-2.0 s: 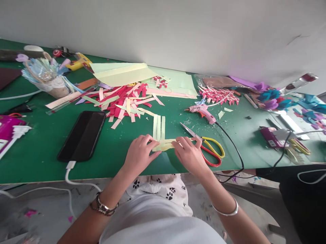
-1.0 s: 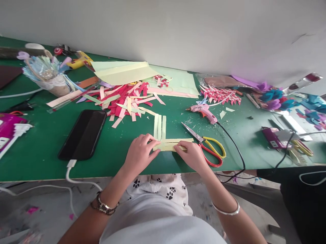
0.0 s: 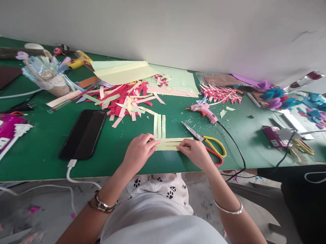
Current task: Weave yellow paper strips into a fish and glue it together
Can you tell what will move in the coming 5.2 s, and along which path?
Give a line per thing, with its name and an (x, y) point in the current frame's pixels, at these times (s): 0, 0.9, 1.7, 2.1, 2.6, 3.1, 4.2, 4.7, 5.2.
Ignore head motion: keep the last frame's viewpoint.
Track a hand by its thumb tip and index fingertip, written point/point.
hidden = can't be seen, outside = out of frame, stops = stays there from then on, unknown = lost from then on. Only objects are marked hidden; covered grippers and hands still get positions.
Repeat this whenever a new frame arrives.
scissors with red and yellow handles: (204, 141) (204, 141) (203, 141) (210, 143) (130, 130) (121, 114) stops
pink hot glue gun: (204, 110) (204, 110) (204, 110) (204, 110) (204, 110) (203, 109) (211, 104) (210, 106) (214, 104)
woven yellow paper strips: (163, 140) (164, 140) (163, 140) (163, 140) (163, 140) (163, 140) (169, 137) stops
left hand: (155, 144)/(159, 144) (154, 149)/(162, 147) (143, 150)/(153, 146) (150, 154)/(155, 145) (148, 155)/(139, 124) (125, 129)/(115, 111) (168, 145)/(168, 149) (167, 149)/(172, 150) (166, 142)/(170, 147)
right hand: (178, 147)/(183, 152) (190, 147)/(192, 152) (202, 151)/(204, 143) (209, 154)/(209, 149) (141, 146)/(139, 139) (209, 119)/(212, 114) (213, 115)/(214, 114) (213, 116)/(213, 115) (217, 116)/(217, 115)

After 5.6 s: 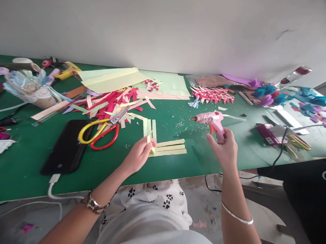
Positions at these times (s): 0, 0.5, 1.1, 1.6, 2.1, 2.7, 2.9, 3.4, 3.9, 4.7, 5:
pink hot glue gun: (212, 121) (184, 140) (179, 142) (187, 141) (199, 141) (209, 143) (206, 143) (188, 141) (197, 141) (213, 141) (213, 124)
right hand: (207, 135)/(216, 132) (186, 153)/(193, 144) (186, 153)/(189, 145) (195, 152)/(196, 144) (207, 153)/(208, 145) (217, 155)/(219, 147) (208, 156)/(216, 147) (194, 154)/(199, 144) (205, 154)/(208, 146) (220, 153)/(224, 145) (212, 135)/(219, 132)

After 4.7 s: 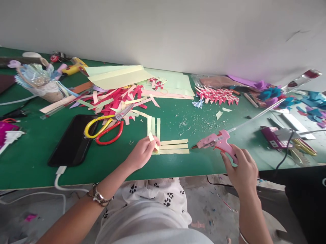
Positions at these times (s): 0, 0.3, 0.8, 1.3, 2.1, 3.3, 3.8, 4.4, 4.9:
pink hot glue gun: (217, 141) (217, 124) (197, 121) stops
left hand: (156, 140)/(159, 149) (156, 140)/(158, 149) (157, 142)/(159, 149) (161, 148)/(164, 148) (160, 155)/(161, 147) (159, 155)/(160, 148) (150, 163)/(154, 154) stops
right hand: (223, 153)/(227, 145) (216, 135)/(223, 132) (163, 145)/(166, 125) (167, 141)/(165, 138) (189, 148)/(185, 147) (190, 152)/(185, 149) (164, 161)/(159, 154) (166, 162)/(163, 153) (168, 160)/(166, 153)

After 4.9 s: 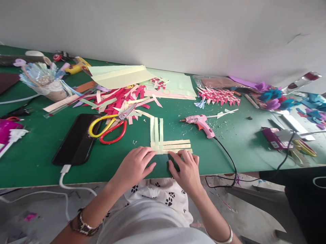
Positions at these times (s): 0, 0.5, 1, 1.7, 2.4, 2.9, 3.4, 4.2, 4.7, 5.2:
pink hot glue gun: (200, 121) (200, 121) (200, 121) (200, 121) (200, 121) (200, 121) (200, 121) (200, 121) (200, 121) (209, 118)
left hand: (153, 162)/(157, 154) (153, 161)/(157, 154) (153, 161)/(157, 154) (152, 161)/(157, 155) (168, 150)/(166, 138) (154, 132)/(157, 136) (154, 136)/(157, 139) (153, 137)/(156, 140) (151, 137)/(154, 143) (149, 137)/(153, 142)
right hand: (171, 160)/(170, 153) (178, 159)/(175, 153) (189, 156)/(185, 154) (186, 140)/(178, 137) (174, 134)/(168, 127) (166, 148)/(162, 135) (161, 153)/(157, 138) (161, 154)/(158, 140) (208, 134)/(215, 129) (211, 133)/(212, 128)

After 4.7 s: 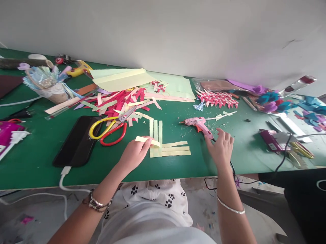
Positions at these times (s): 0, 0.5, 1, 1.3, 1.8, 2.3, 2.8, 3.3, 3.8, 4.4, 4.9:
pink hot glue gun: (199, 123) (208, 121) (188, 136) (184, 137) (185, 136) (193, 137) (205, 139) (209, 139) (194, 139) (206, 140) (222, 134)
right hand: (208, 136)/(214, 131) (210, 135)/(211, 130) (190, 148)/(195, 140) (187, 148)/(191, 140) (190, 147)/(192, 139) (200, 147)/(201, 139) (210, 150)/(212, 141) (213, 150)/(217, 142) (197, 151)/(201, 142) (211, 152)/(214, 142) (218, 146)/(226, 139)

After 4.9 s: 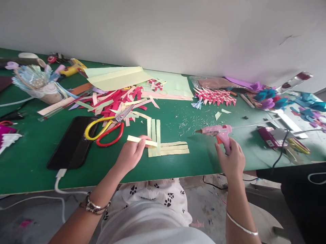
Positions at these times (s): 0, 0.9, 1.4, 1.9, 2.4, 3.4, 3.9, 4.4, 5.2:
pink hot glue gun: (220, 132) (200, 124) stops
left hand: (145, 139)/(151, 141) (158, 151)/(155, 145) (156, 157)/(156, 147) (158, 159)/(156, 150) (158, 159)/(156, 150) (158, 160)/(157, 151) (157, 160)/(156, 152) (154, 155)/(149, 142) (150, 158)/(153, 147)
right hand: (216, 144)/(224, 137) (158, 138)/(155, 135) (175, 136)/(174, 130) (183, 141)/(181, 138) (185, 142)/(182, 136) (182, 154)/(182, 145) (176, 155)/(177, 146) (165, 154)/(165, 141) (168, 151)/(166, 138)

